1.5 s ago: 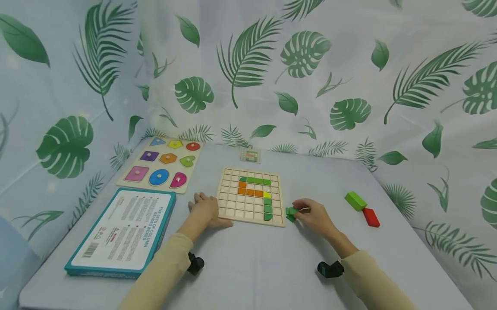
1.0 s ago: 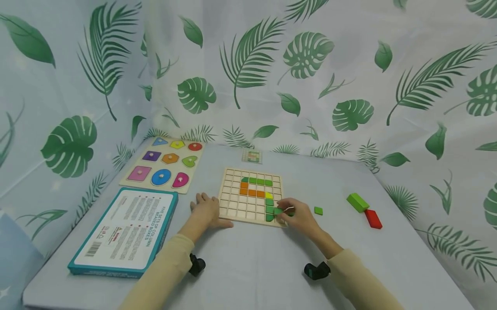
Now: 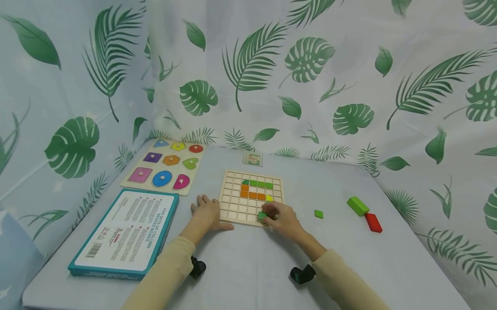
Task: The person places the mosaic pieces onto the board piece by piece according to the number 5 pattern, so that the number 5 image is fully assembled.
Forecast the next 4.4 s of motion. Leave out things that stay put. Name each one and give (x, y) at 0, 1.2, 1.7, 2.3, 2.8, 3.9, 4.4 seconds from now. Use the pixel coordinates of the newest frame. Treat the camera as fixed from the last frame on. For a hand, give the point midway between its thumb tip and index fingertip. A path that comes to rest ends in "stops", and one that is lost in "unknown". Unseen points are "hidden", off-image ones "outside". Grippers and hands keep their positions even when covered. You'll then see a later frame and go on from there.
right hand: (270, 213) (287, 205) (298, 205) (304, 209) (302, 212) (296, 209) (300, 209)

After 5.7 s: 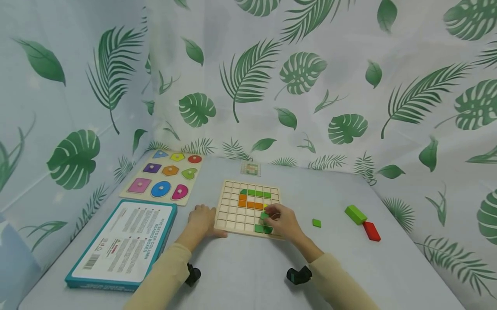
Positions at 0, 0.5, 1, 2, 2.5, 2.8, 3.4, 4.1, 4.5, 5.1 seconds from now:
green square tile: (264, 216) (255, 220) (250, 226) stops
dark green quarter-circle tile: (291, 230) (291, 230) (291, 230) hidden hidden hidden (291, 228) (292, 227) (289, 224) (272, 221)
right hand: (273, 214) (263, 219) (258, 224) (273, 218) (290, 219) (295, 222) (298, 226) (299, 224) (298, 222) (281, 218)

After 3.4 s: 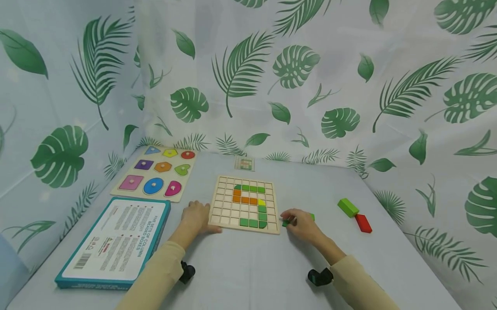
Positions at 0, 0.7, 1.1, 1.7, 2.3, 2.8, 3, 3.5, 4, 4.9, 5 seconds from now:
dark green quarter-circle tile: (286, 223) (286, 222) (284, 219) (266, 217) (249, 218) (237, 219) stops
right hand: (292, 221) (293, 219) (292, 216) (276, 212) (258, 215) (246, 215) (243, 216) (241, 216) (254, 209) (289, 203) (293, 203)

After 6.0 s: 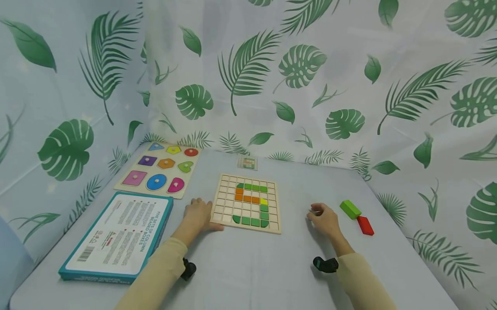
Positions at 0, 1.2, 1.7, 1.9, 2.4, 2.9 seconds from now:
light green square tile: (313, 213) (281, 206) (261, 203) (253, 203) (239, 207) (236, 207)
right hand: (318, 210) (288, 204) (267, 200) (260, 200) (245, 204) (241, 206)

